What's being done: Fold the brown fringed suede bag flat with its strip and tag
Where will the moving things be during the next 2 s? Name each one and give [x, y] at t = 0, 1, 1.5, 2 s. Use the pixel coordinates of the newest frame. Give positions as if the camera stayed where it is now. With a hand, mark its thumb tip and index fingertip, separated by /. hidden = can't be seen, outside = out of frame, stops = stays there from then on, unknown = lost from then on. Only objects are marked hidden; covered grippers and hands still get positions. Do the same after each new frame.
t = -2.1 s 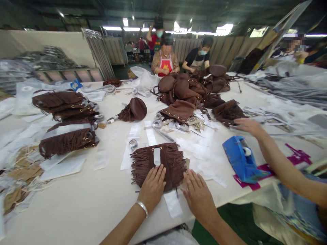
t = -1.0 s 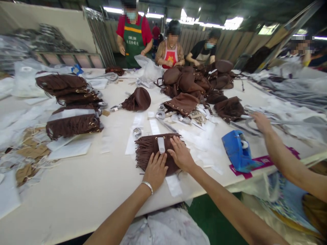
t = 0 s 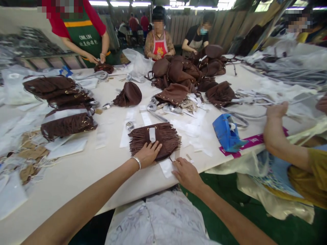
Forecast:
brown fringed suede bag: [154, 142] [148, 136] [144, 141] [147, 148]
long translucent white strip: [127, 128] [160, 164] [153, 165] [128, 126]
left hand: [158, 161]/[163, 146] [146, 144]/[153, 134] [149, 157]/[152, 147] [155, 158]/[158, 149]
right hand: [175, 172]/[174, 166] [177, 183]/[171, 181] [159, 155]/[156, 156] [148, 136]/[145, 133]

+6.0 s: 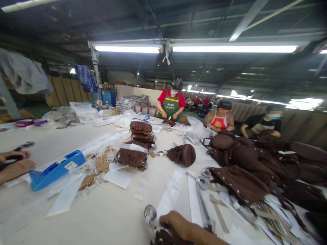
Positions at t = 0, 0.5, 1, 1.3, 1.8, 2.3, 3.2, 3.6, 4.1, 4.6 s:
brown fringed suede bag: [171, 240] outside outside outside outside outside outside outside outside outside
long translucent white strip: [171, 193] [171, 193] [171, 193] [171, 193] outside outside [176, 187] stops
coiled strap in clear wrap: [150, 214] [153, 197] stops
left hand: [205, 238]/[210, 227] outside outside outside outside outside outside outside outside outside
right hand: [164, 236]/[162, 233] [192, 211]/[189, 208] [196, 199]/[190, 188] [212, 213]/[211, 197] outside outside outside outside/[200, 237] outside/[209, 244] outside

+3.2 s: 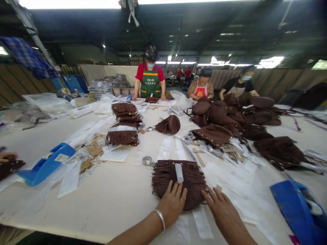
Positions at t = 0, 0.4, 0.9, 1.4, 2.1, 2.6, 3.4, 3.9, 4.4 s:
left hand: [184, 203]/[188, 190] [182, 201]/[186, 190] [169, 200]/[173, 182] [169, 200]/[173, 182] [169, 193]/[173, 183] unknown
right hand: [215, 203]/[200, 190] [188, 182]/[186, 173] [194, 183]/[192, 174] [201, 185]/[203, 184] [200, 176]/[202, 178] [201, 176]/[202, 173] [187, 149]/[186, 150] [195, 144]/[191, 143] [192, 184]/[189, 180]

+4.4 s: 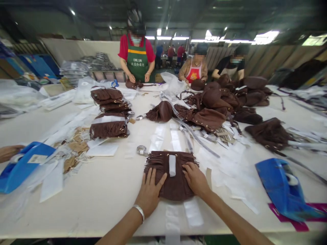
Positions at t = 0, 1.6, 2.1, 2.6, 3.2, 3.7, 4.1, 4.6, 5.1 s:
brown fringed suede bag: [172, 174] [173, 172] [173, 172] [173, 172] [173, 172] [173, 172] [173, 172] [173, 171] [173, 168]
folded white paper sheet: [103, 150] [103, 150] [101, 153] [110, 175] [107, 172] [107, 176] [169, 228] [174, 212] [174, 197]
left hand: [160, 194]/[165, 175] [111, 187]/[111, 174] [111, 164]/[110, 153] [117, 183]/[103, 175] [102, 199]/[103, 193] [108, 178]/[106, 173] [160, 239]/[161, 236] [159, 186]/[166, 176] [151, 183]/[164, 177]

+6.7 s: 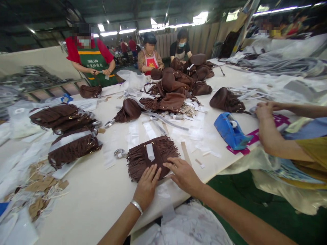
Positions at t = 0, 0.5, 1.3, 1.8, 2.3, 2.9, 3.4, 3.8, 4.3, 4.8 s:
brown fringed suede bag: [152, 158] [153, 157] [151, 159] [150, 158] [149, 161] [145, 154] [140, 148] stops
coiled strap in clear wrap: [120, 154] [120, 154] [120, 154] [120, 154] [120, 154] [120, 154] [119, 150] [122, 147] [126, 148] [128, 148]
left hand: [152, 181]/[161, 169] [156, 181]/[162, 170] [156, 181]/[161, 170] [156, 181]/[160, 170] [163, 188]/[159, 170] [142, 161]/[146, 159] [139, 159]/[141, 152] [143, 160]/[142, 152] stops

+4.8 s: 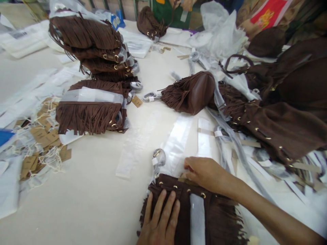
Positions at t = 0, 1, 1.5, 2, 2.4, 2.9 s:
brown fringed suede bag: [192, 214] [192, 218] [190, 218] [188, 217] [189, 219] [192, 227]
brown cardboard hang tag: [185, 176] [143, 181] [142, 181] [142, 181] [144, 179] [139, 192]
right hand: [185, 170]/[186, 169] [162, 172]/[156, 170] [158, 170]/[157, 173] [158, 176]/[159, 177] [141, 171]/[140, 172] [123, 176]/[118, 176]

